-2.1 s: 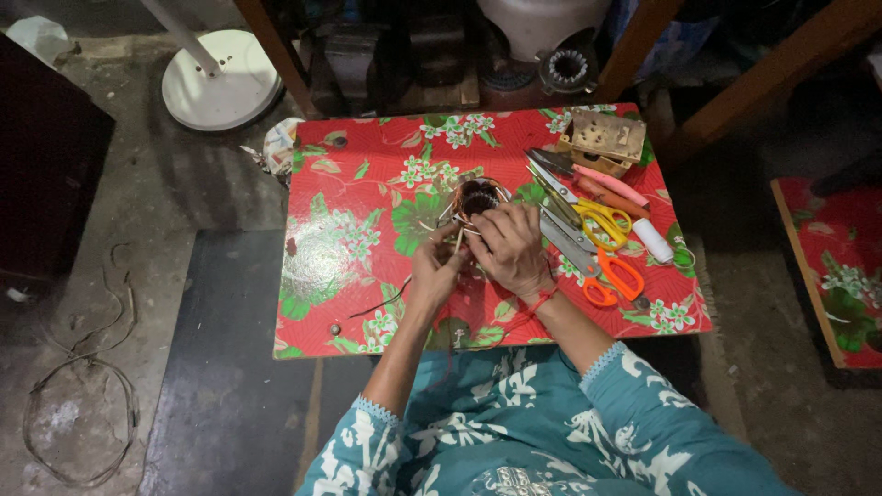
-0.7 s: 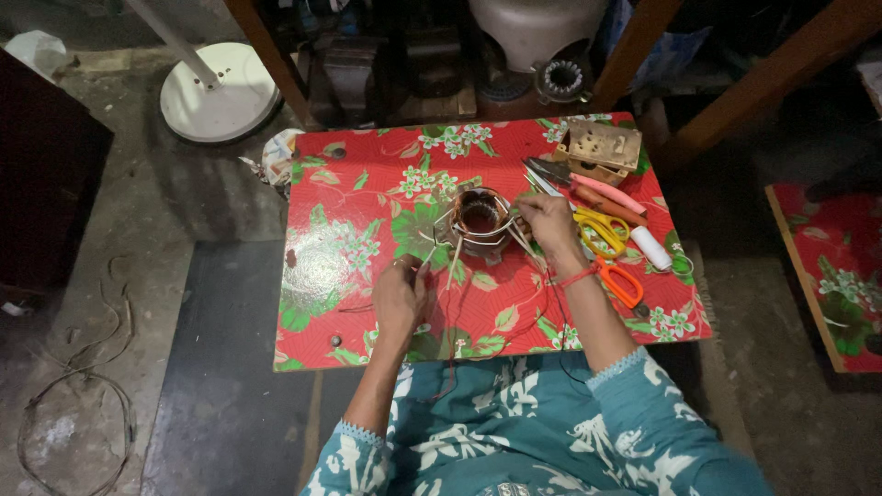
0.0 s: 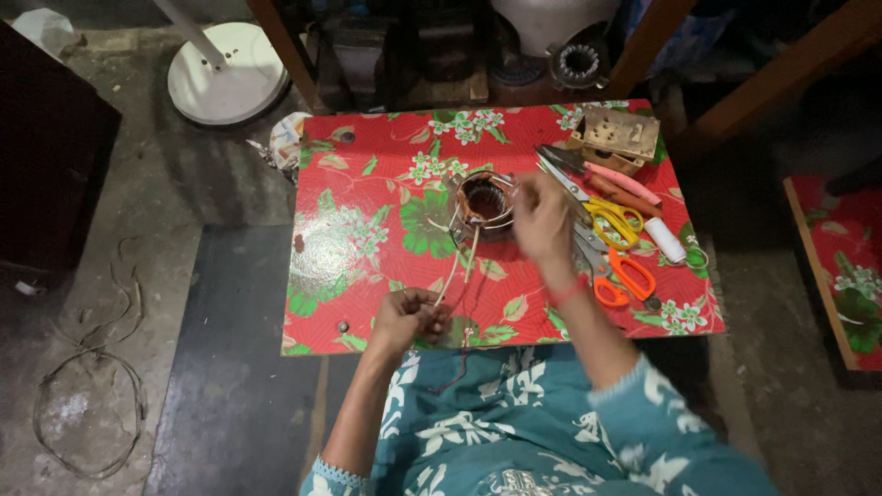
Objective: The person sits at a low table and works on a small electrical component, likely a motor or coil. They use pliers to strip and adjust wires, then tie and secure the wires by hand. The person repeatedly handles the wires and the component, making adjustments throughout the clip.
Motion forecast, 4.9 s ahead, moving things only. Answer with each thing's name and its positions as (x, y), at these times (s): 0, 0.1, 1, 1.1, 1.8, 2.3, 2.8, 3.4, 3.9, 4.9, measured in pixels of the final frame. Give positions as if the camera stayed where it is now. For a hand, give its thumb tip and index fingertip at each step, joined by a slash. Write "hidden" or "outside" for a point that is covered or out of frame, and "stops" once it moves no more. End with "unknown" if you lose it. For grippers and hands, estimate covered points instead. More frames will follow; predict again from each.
lead wire with white sleeve: (448, 280) (450, 278) (458, 273) (458, 273) (459, 269) (459, 270) (460, 272) (458, 266) stops
left hand: (434, 307)/(438, 300) (435, 309)/(440, 299) (452, 319)/(451, 323) (451, 320)/(449, 324) (452, 323)/(448, 326) (450, 324)/(448, 325) (452, 324)/(450, 325) (452, 320)/(448, 324) (452, 319)/(450, 322) (453, 293)/(451, 299)
right hand: (512, 190)/(520, 189) (474, 251)/(475, 250) (455, 272)/(466, 279) (457, 270)/(467, 277) (449, 250)/(464, 259) (455, 234)/(463, 246) (458, 228)/(463, 239) (454, 270)/(454, 281) stops

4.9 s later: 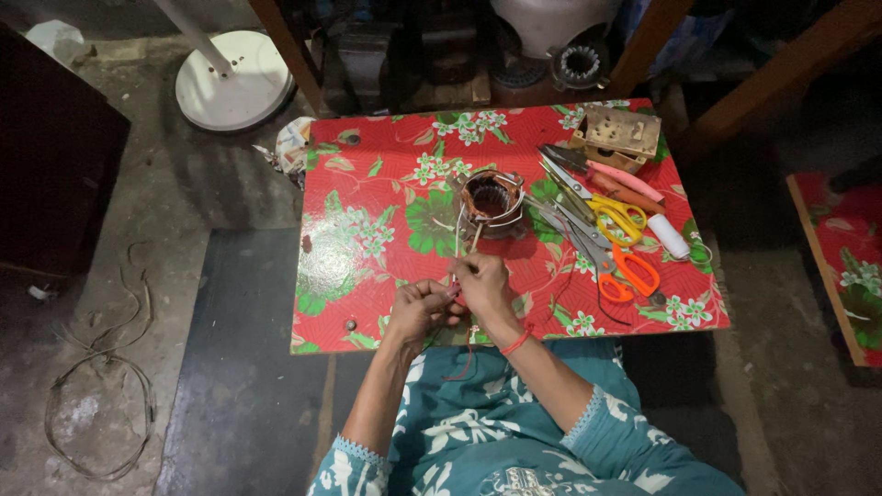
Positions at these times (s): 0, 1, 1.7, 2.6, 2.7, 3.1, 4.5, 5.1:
left hand: (451, 288)/(449, 294) (453, 287)/(450, 293) (453, 290)/(452, 295) (448, 291)/(448, 292) (449, 291)/(449, 294) (450, 293)/(448, 295) (464, 232)/(461, 233) (456, 235)/(457, 235)
right hand: (455, 264)/(453, 273) (452, 266)/(454, 278) (456, 224)/(454, 236) (455, 255)/(456, 264) (454, 264)/(455, 270) (455, 254)/(458, 265) (444, 299)/(440, 297) (443, 299)/(444, 301)

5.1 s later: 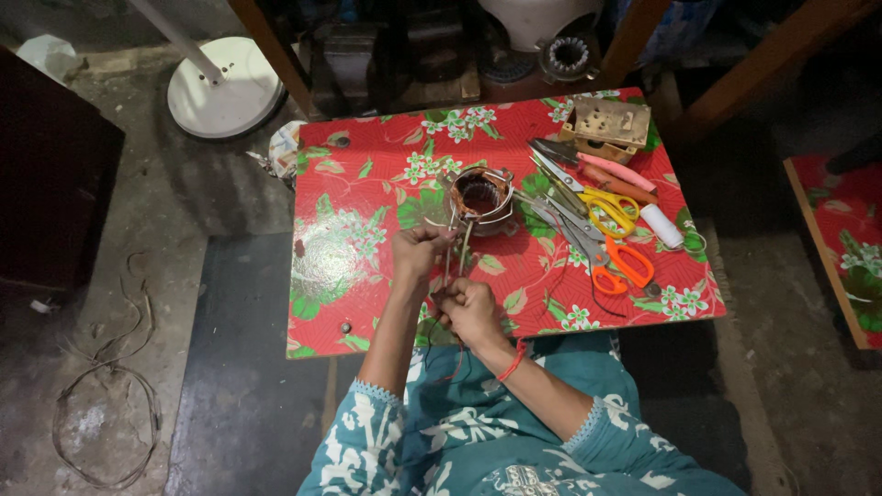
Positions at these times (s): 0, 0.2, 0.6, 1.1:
left hand: (449, 235)/(450, 234) (446, 235)/(448, 233) (450, 228)/(450, 229) (456, 214)/(451, 211)

